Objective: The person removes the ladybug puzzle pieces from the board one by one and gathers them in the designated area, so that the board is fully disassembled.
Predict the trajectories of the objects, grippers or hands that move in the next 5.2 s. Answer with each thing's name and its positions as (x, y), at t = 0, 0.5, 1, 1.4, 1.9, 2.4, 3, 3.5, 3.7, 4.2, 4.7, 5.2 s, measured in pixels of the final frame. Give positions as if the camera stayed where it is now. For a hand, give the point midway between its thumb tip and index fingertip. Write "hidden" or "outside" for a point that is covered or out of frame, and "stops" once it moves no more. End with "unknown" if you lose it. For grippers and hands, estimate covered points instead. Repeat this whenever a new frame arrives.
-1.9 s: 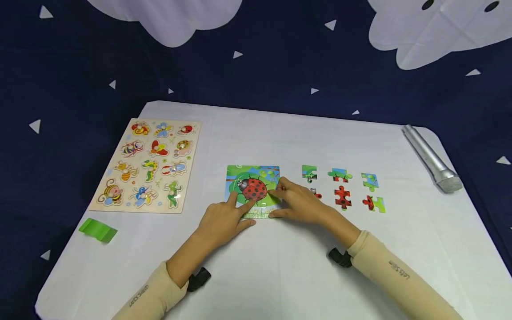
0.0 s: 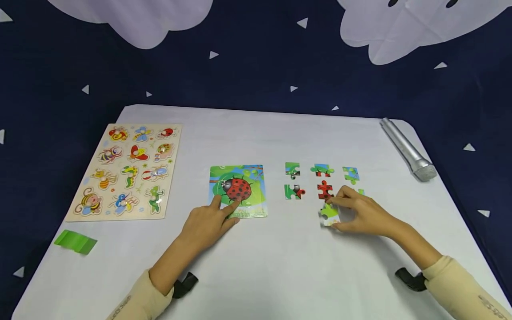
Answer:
light green corner jigsaw piece: (330, 214) (361, 217) stops
green edge jigsaw piece with grass and ladybug legs: (239, 212) (239, 212) (239, 212) (239, 212) (239, 212) (236, 211) (235, 206) (266, 206) (289, 208) (329, 215) (325, 213) (325, 213)
left hand: (240, 211) (240, 210) (232, 209) (225, 210) (225, 211) (224, 210) (226, 211) (224, 210) (225, 209) (224, 209) (216, 208) (214, 208)
right hand: (332, 216) (363, 219) (348, 216) (300, 208) (246, 206) (242, 206) (244, 206) (274, 207) (296, 210) (334, 218) (309, 208) (239, 200)

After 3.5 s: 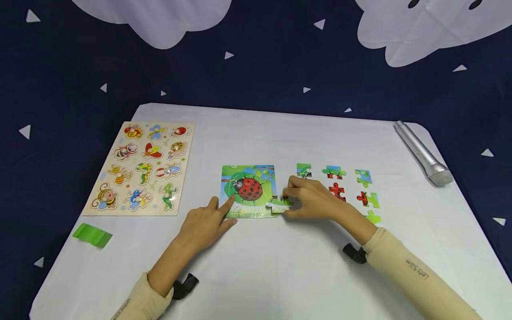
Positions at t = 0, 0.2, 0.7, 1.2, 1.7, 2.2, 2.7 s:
green edge jigsaw piece with grass and ladybug legs: (278, 206) (302, 210) (341, 218) stops
left hand: (236, 209) (236, 209) (235, 208) (228, 207) stops
right hand: (285, 208) (307, 211) (346, 221) (321, 210) (251, 200) (234, 203) (234, 203)

